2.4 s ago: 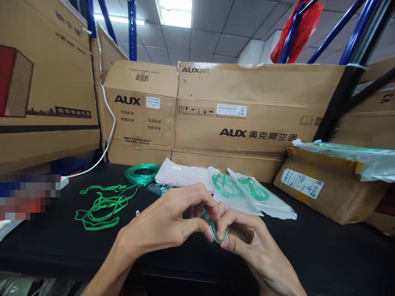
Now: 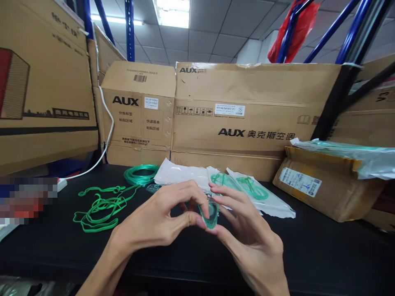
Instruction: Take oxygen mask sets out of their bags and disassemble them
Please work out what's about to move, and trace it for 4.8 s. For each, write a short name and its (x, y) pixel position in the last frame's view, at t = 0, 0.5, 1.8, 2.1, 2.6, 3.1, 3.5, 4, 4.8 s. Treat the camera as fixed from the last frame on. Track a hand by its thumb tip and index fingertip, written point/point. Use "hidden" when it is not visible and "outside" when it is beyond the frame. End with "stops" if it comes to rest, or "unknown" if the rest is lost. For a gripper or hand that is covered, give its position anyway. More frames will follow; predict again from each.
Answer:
clear green oxygen mask: (210, 214) (209, 213) (204, 215) (202, 214) (208, 223) (212, 227) (213, 228) (212, 236) (212, 228)
left hand: (206, 218)/(210, 220) (210, 230)/(208, 220) (201, 218)/(203, 219) (198, 218)/(199, 218) (215, 240)/(213, 228) (217, 235)/(209, 235) (224, 240)/(209, 237) (216, 225)/(214, 236) (218, 249)/(209, 236)
right hand: (211, 223)/(215, 199) (214, 217)/(214, 203) (211, 214)/(209, 218) (210, 214)/(207, 219) (212, 237)/(218, 229) (213, 238)/(214, 236) (217, 239)/(219, 237) (219, 238)/(218, 239) (214, 238)/(214, 238)

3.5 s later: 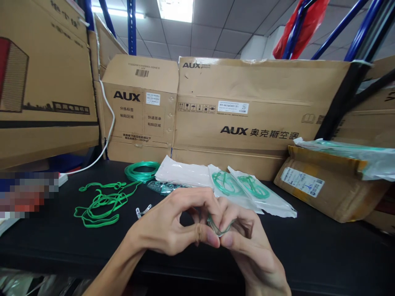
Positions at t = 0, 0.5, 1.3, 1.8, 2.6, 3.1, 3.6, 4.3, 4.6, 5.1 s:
clear green oxygen mask: (217, 227) (217, 235) (217, 227) (220, 213) (215, 226) (207, 228) (207, 229) (215, 228) (228, 223) (228, 225)
green elastic strap: hidden hidden hidden hidden hidden (106, 198) (126, 187) (166, 166) (202, 225) (203, 224)
left hand: (230, 240)/(213, 236) (222, 224)/(218, 234) (223, 248)/(213, 235) (222, 218)/(215, 214) (171, 196)/(170, 202) (100, 197)/(99, 198) unknown
right hand: (222, 238)/(224, 236) (225, 238)/(223, 238) (219, 236)/(219, 236) (219, 205)/(217, 198) (207, 228)/(203, 210) (206, 229)/(202, 213) (205, 230)/(201, 213) (213, 229)/(209, 213) (222, 222)/(219, 206) (215, 212)/(207, 206)

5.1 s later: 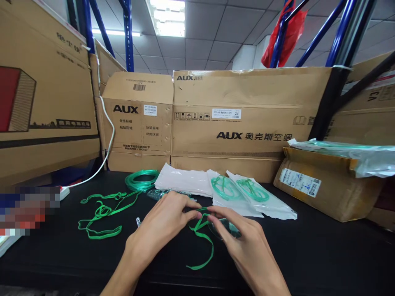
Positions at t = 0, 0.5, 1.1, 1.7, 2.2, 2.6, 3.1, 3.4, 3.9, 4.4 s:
clear green oxygen mask: (225, 229) (225, 229) (221, 200) (219, 200) (218, 203) (222, 234) (216, 228) (215, 227) (217, 229) (213, 228)
green elastic strap: (201, 230) (199, 232) (197, 233) (193, 235) (193, 236) (201, 252) (204, 250) (202, 245) stops
left hand: (202, 213)/(206, 209) (203, 205)/(206, 210) (208, 206)/(210, 210) (207, 207)/(210, 211) (208, 213)/(208, 216) (219, 242)/(219, 247) (213, 243)/(215, 247) (217, 248)/(222, 244) (209, 244)/(221, 241) (209, 245)/(220, 243)
right hand: (212, 217)/(204, 211) (224, 220)/(221, 203) (220, 204)/(221, 194) (220, 202)/(219, 194) (214, 208)/(218, 201) (227, 244)/(227, 229) (223, 249)/(215, 244) (222, 248)/(214, 247) (224, 247)/(222, 252) (218, 249)/(217, 247)

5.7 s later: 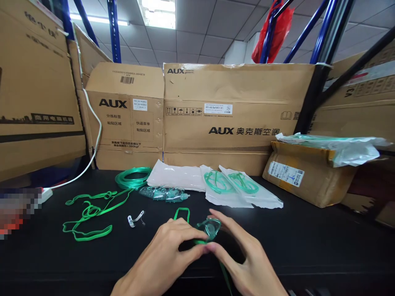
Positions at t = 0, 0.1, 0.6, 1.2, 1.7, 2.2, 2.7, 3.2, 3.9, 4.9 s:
clear green oxygen mask: (211, 228) (210, 230) (215, 242) (205, 236) (200, 230) (201, 232) (207, 223) (211, 225) (206, 241) (209, 248)
green elastic strap: (197, 242) (192, 247) (199, 251) (186, 236) (181, 235) (184, 234) (193, 231) (198, 232) (194, 245) (194, 239)
left hand: (206, 246)/(212, 240) (201, 241)/(208, 235) (191, 241)/(200, 234) (192, 203)/(195, 206) (194, 205)/(196, 208) (191, 208)/(194, 210) (192, 213)/(198, 214) (193, 220)/(199, 221) (198, 226)/(203, 228) (206, 243)/(213, 237)
right hand: (213, 238)/(211, 213) (209, 238)/(205, 220) (216, 252)/(213, 233) (204, 246)/(200, 226) (198, 239)/(194, 220) (199, 243)/(194, 223) (206, 230)/(203, 216) (209, 229)/(206, 217) (211, 233)/(203, 225) (212, 234)/(206, 240)

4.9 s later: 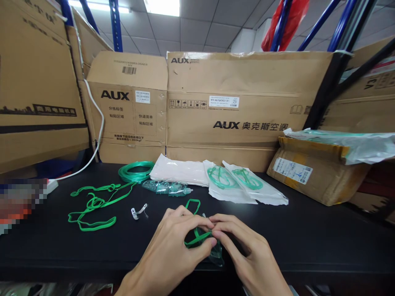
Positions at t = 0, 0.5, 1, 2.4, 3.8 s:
clear green oxygen mask: (212, 243) (209, 235) (211, 238) (220, 229) (233, 228)
green elastic strap: (197, 234) (198, 230) (200, 231) (203, 218) (197, 223)
left hand: (210, 238)/(216, 232) (205, 236)/(212, 231) (208, 237)/(215, 232) (207, 239)/(207, 231) (130, 163)/(127, 160)
right hand: (216, 229)/(210, 234) (224, 228)/(220, 234) (216, 235)/(217, 238) (216, 226)/(215, 216) (226, 230)/(222, 211)

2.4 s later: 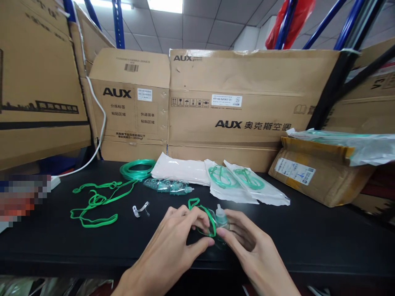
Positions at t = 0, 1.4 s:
clear green oxygen mask: (222, 229) (234, 227)
green elastic strap: (205, 217) (198, 222)
left hand: (209, 238)/(209, 230) (132, 161)/(129, 158)
right hand: (218, 225)/(217, 215) (228, 230)/(224, 211)

